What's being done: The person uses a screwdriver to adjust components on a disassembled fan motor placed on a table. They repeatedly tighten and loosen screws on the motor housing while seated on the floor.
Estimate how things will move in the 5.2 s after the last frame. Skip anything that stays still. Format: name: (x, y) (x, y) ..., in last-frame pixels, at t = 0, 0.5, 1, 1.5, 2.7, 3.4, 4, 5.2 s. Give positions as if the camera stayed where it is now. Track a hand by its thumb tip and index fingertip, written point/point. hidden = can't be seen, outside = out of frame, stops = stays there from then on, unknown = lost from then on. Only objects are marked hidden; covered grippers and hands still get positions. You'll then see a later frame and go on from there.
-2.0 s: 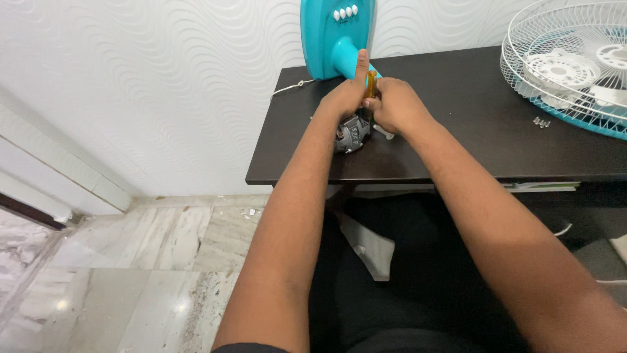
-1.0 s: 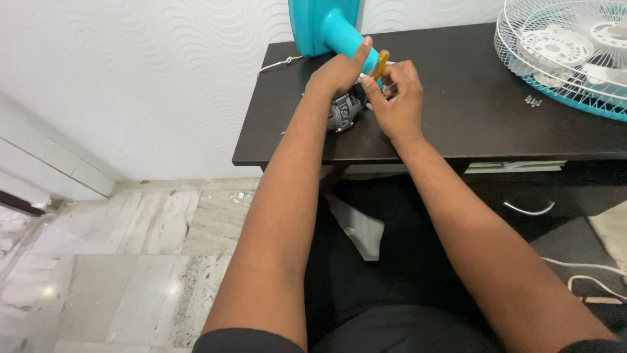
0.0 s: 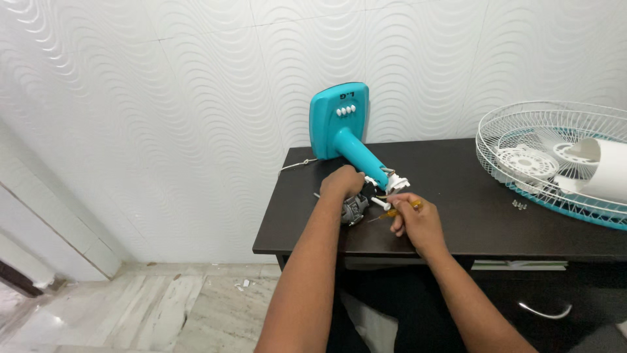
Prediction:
amber-handled screwdriver: (395, 212) (394, 211) (393, 214) (392, 214) (392, 219) (391, 223) (391, 222) (390, 229)
left hand: (363, 175)/(353, 179) (379, 169)/(357, 186) (382, 184)/(361, 184) (380, 185)/(360, 187) (383, 190)/(361, 187) (382, 192)/(362, 187) stops
right hand: (399, 200)/(389, 202) (398, 207)/(392, 209) (395, 211)/(391, 213) (397, 209)/(392, 215) (395, 212)/(392, 222) (394, 216)/(393, 225) (393, 216)/(393, 225) (386, 227)/(388, 221)

